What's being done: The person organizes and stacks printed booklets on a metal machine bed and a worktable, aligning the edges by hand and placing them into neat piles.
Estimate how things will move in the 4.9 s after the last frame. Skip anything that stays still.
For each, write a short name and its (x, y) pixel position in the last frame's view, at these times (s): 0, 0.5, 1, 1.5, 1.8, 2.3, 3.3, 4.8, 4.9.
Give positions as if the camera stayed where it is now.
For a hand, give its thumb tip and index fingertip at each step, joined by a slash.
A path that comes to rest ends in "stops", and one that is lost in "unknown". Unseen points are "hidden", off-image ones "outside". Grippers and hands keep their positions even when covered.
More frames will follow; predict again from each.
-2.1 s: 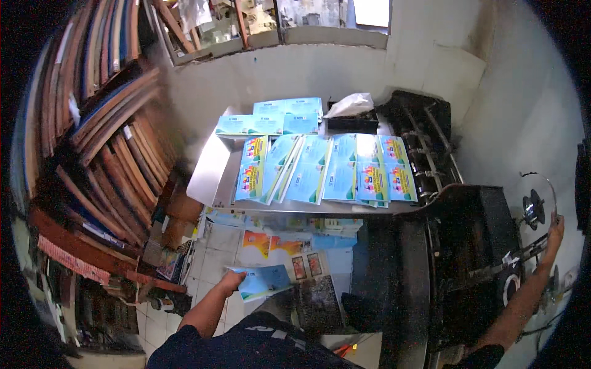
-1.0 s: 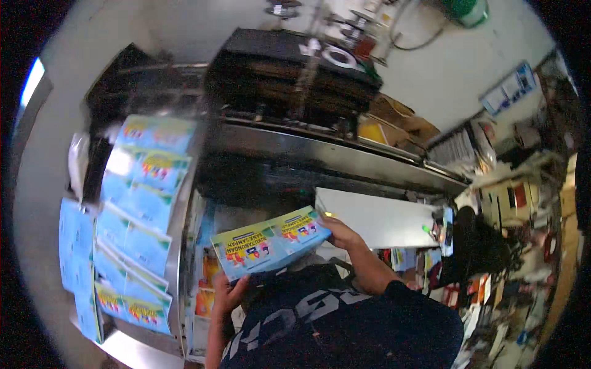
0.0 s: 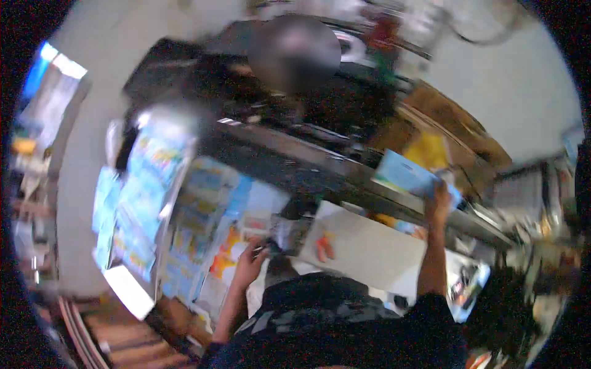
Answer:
light blue printed booklet: (155, 158) (155, 158) (151, 154) (149, 144) (128, 186) (144, 216) (149, 259) (201, 238) (208, 239)
left hand: (264, 253)/(261, 243) (206, 243)/(203, 232) (157, 246)/(147, 238) (154, 222)/(144, 212) (119, 196)/(108, 192) (135, 225)/(137, 220) (147, 261)/(148, 256) (171, 244)/(171, 238) (174, 243)/(174, 237)
right hand: (424, 194)/(431, 179) (307, 179)/(321, 159) (171, 177)/(170, 152) (167, 156)/(170, 143) (159, 165)/(160, 161) (149, 213)/(150, 204) (172, 250)/(167, 243) (235, 285)/(230, 272) (242, 290)/(237, 276)

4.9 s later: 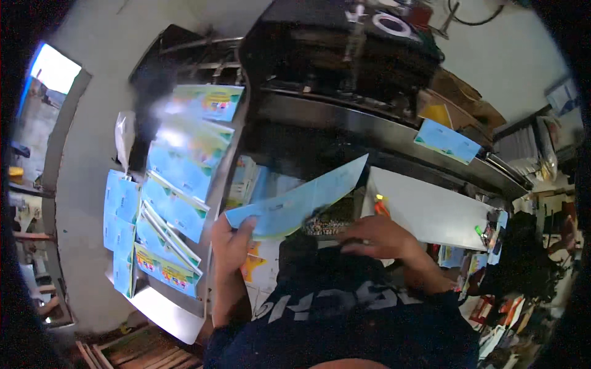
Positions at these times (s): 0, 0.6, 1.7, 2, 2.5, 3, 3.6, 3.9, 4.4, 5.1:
light blue printed booklet: (300, 202) (412, 210) (406, 225) (416, 245) (419, 239) (421, 227) (432, 216) (427, 217) (419, 230) (423, 229)
left hand: (253, 219)/(249, 212) (396, 207)/(397, 193) (397, 258)/(392, 245) (405, 270)/(410, 260) (410, 265)/(407, 254) (379, 257)/(377, 250) (369, 255)/(367, 251) (368, 255)/(365, 250) (363, 252)/(357, 249) (350, 244)/(335, 239)
right hand: (349, 251)/(339, 238) (427, 242)/(434, 220) (431, 224)/(425, 216) (433, 240)/(428, 230) (432, 234)/(430, 224) (436, 228)/(435, 220) (445, 223)/(441, 212) (445, 223)/(442, 213) (439, 230)/(433, 222) (444, 230)/(439, 221)

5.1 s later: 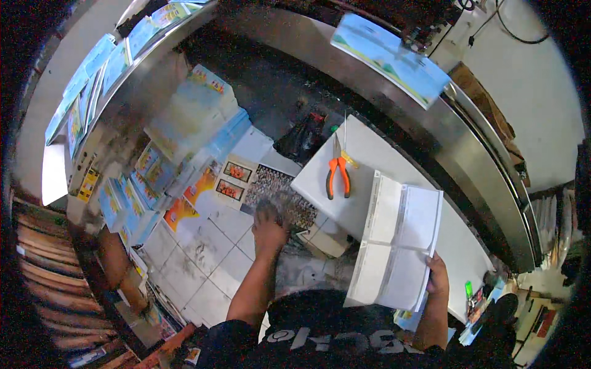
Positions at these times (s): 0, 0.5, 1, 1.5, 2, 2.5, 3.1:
light blue printed booklet: (395, 245) (395, 244) (554, 96) (460, 119) stops
right hand: (426, 258)/(422, 245) (424, 258)/(420, 245) (542, 144)/(544, 133) (439, 180)/(443, 172) (430, 187)/(438, 185) stops

